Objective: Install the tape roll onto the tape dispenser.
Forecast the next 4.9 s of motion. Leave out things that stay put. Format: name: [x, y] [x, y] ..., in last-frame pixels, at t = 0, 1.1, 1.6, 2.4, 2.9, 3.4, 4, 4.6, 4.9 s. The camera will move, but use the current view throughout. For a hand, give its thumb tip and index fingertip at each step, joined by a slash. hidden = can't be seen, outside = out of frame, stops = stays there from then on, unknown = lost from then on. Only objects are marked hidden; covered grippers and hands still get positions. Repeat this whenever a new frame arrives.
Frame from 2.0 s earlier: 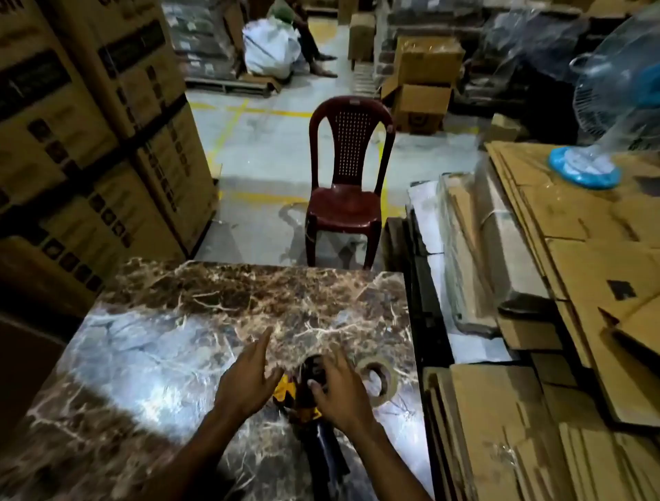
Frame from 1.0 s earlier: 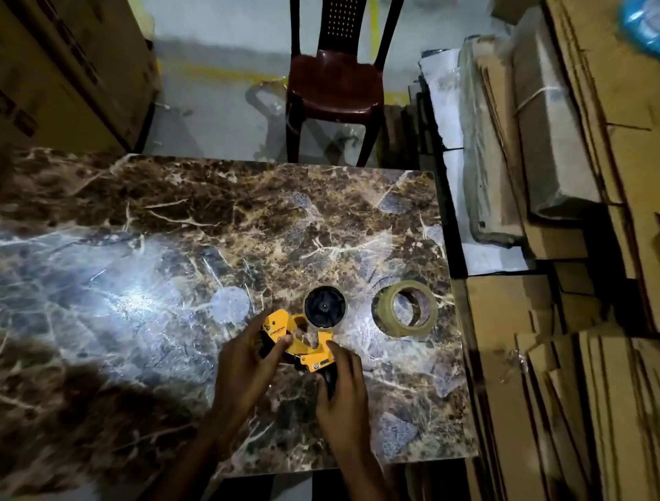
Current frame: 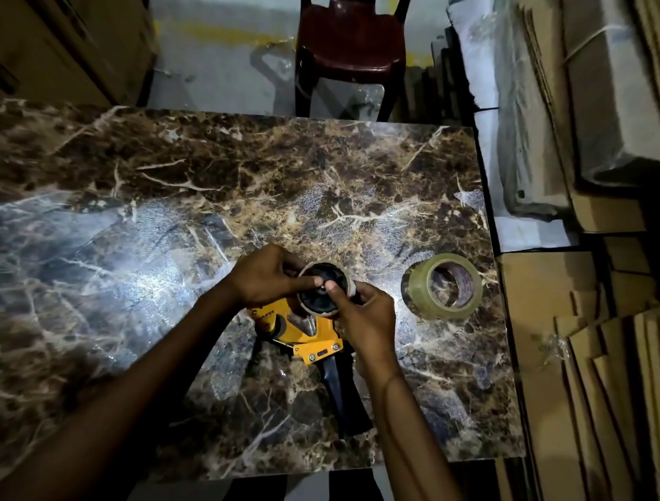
empty cardboard tape core: [324, 288] [320, 293] [317, 294] [317, 301] [311, 297] [308, 296] [309, 301] stops
left hand: [322, 279]/[313, 285] [315, 294]/[313, 283] [310, 287]/[308, 279] [318, 292]/[301, 283] [305, 290]/[290, 279] [280, 278]/[289, 288] [284, 282]/[289, 290] [280, 285]/[281, 290] [278, 285]/[284, 287]
right hand: [326, 281]/[330, 291] [324, 292]/[334, 293] [322, 300]/[330, 286] [321, 297]/[332, 293] [315, 296]/[325, 285] [333, 282]/[324, 300] [333, 287]/[325, 300] stops

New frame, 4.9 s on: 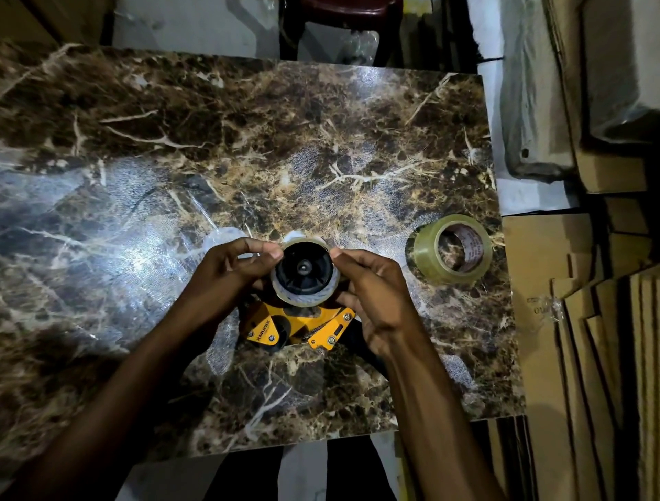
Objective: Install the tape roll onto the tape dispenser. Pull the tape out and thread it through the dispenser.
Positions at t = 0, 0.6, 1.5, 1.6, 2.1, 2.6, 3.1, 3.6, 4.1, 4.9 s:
yellow and black tape dispenser: [325, 326] [330, 323] [346, 324] [350, 323] [367, 330] [368, 331] [354, 321] [338, 304] stops
empty cardboard tape core: [305, 271] [310, 263] [468, 329] [468, 329] [463, 332] [458, 327] stops
full roll of clear tape: [453, 250] [453, 250] [453, 250] [453, 250] [453, 250] [453, 250] [445, 247] [430, 234] [362, 234] [346, 233]
left hand: [276, 252]/[281, 254] [304, 267]/[301, 244] [355, 281]/[318, 225] [364, 282]/[323, 227] [380, 293]/[348, 236] [375, 293]/[345, 240] [364, 282]/[334, 234] [334, 236]/[323, 203] [314, 228]/[313, 214] [329, 219]/[335, 221]
right hand: [333, 255]/[325, 261] [333, 258]/[336, 246] [478, 325]/[479, 323] [477, 325]/[477, 321] [471, 331]/[480, 326] [495, 274]/[514, 258] [462, 242]/[470, 223] [457, 228]/[456, 210] [388, 213]/[389, 192] [367, 205]/[358, 201]

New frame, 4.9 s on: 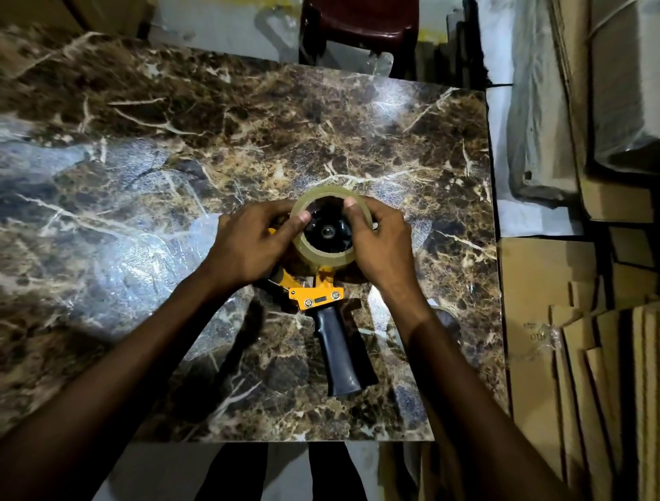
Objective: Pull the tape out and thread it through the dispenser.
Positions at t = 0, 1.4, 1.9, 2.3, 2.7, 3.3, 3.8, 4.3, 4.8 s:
full roll of clear tape: [330, 225] [329, 238] [330, 239] [331, 240] [330, 239] [331, 239] [330, 239] [326, 241] [324, 242]
left hand: [311, 206]/[319, 212] [310, 219]/[312, 195] [299, 232]/[293, 194] [283, 274]/[270, 224] [274, 289]/[270, 229] [294, 269]/[293, 263] [292, 271]/[289, 269] [286, 277]/[282, 274] [289, 284]/[289, 286]
right hand: [353, 199]/[346, 197] [357, 213]/[348, 213] [350, 220]/[350, 198] [354, 231]/[354, 204] [352, 229]/[353, 203] [349, 237]/[354, 205] [351, 235]/[355, 206] [352, 233]/[352, 213] [350, 226]/[345, 207]

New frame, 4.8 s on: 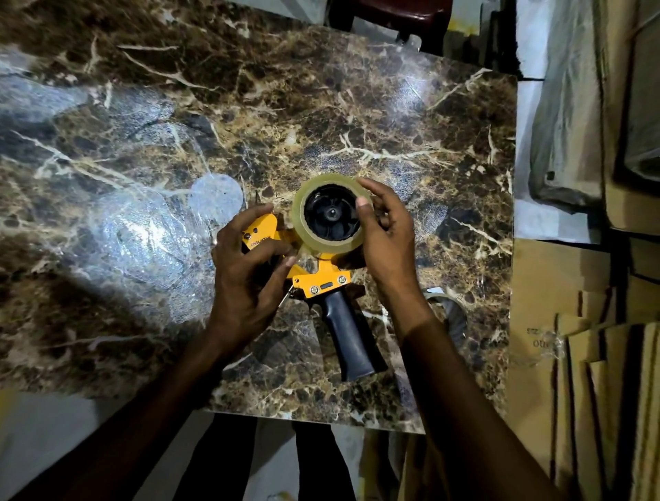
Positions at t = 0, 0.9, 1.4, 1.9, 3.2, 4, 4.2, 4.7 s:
yellow and black tape dispenser: [321, 281] [321, 280] [319, 284] [313, 291] [307, 286] [288, 289] [277, 295] [277, 294]
full roll of clear tape: [332, 215] [330, 214] [326, 217] [325, 220] [321, 220] [314, 228] [306, 233] [301, 234]
left hand: [291, 253]/[290, 257] [299, 257]/[293, 256] [290, 264]/[289, 264] [290, 264]/[286, 266] [282, 266]/[281, 263] [218, 270]/[223, 277] [201, 274]/[204, 283] [200, 278]/[202, 278]
right hand: [361, 200]/[358, 179] [355, 196]/[355, 171] [361, 206]/[374, 182] [355, 224]/[365, 195] [351, 216]/[355, 196] [345, 220]/[348, 202] [334, 217]/[340, 201] [323, 221]/[337, 206]

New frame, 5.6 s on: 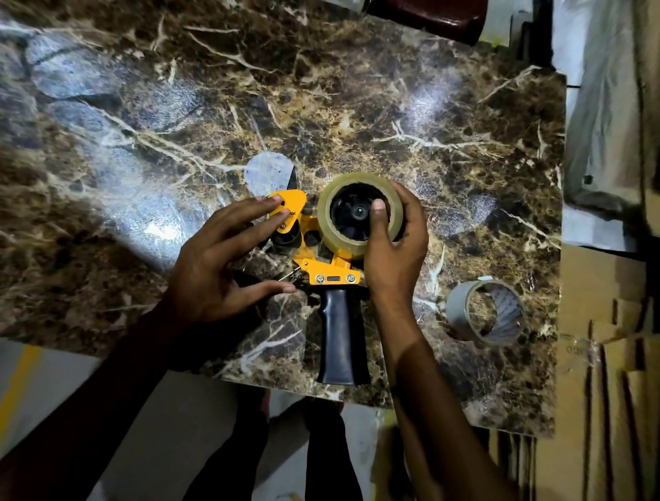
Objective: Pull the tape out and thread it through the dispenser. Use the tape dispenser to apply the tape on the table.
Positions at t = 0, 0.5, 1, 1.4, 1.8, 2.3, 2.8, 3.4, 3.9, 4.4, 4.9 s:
yellow and black tape dispenser: [331, 272] [331, 272] [332, 271] [332, 272] [332, 272] [329, 271] [329, 271] [325, 271] [319, 269] [343, 256] [412, 239]
full roll of clear tape: [359, 214] [359, 214] [359, 213] [358, 214] [358, 213] [358, 213] [359, 213] [357, 215] [355, 216] [393, 203] [479, 186]
left hand: [296, 280]/[278, 209] [290, 257]/[275, 204] [276, 253]/[264, 220] [277, 253]/[267, 243] [279, 250]/[278, 247] [268, 246]/[270, 251] [280, 252]/[274, 247] [282, 251]/[278, 252] [279, 248]/[275, 250] [310, 231]/[303, 232] [298, 197]/[292, 199]
right hand: [379, 203]/[388, 187] [377, 200]/[387, 186] [378, 198]/[387, 184] [380, 197]/[387, 185] [380, 197]/[388, 187] [380, 198]/[387, 188] [369, 242]/[400, 224] [314, 289]/[287, 310] [288, 296]/[296, 305] [315, 273]/[324, 299] [381, 256]/[376, 287]

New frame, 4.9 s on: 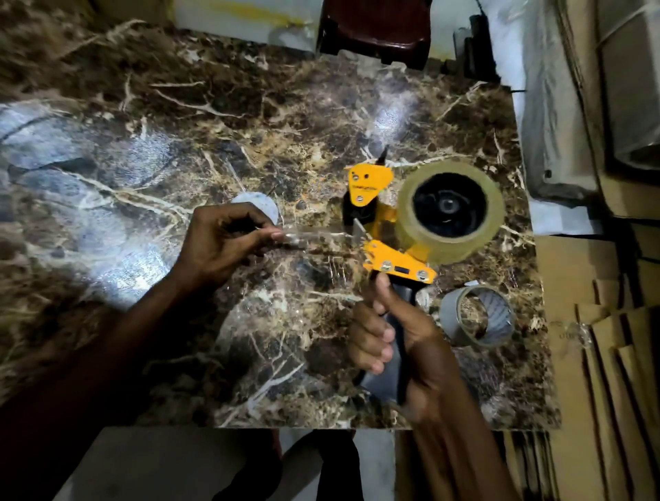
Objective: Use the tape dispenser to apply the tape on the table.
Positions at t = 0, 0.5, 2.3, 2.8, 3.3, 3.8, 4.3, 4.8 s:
yellow and black tape dispenser: [397, 263] [390, 256] [406, 356] [408, 355] [451, 414] outside outside outside
full roll of clear tape: [450, 209] [431, 199] [425, 284] [432, 286] [469, 339] [560, 428] [598, 481] [577, 478]
left hand: [283, 234]/[277, 236] [269, 217]/[264, 210] [297, 336]/[304, 261] [313, 354]/[329, 270] unknown
right hand: [371, 284]/[371, 313] [370, 274]/[375, 303] [390, 384]/[419, 411] [390, 392]/[397, 414] [437, 443]/[456, 458] outside outside outside

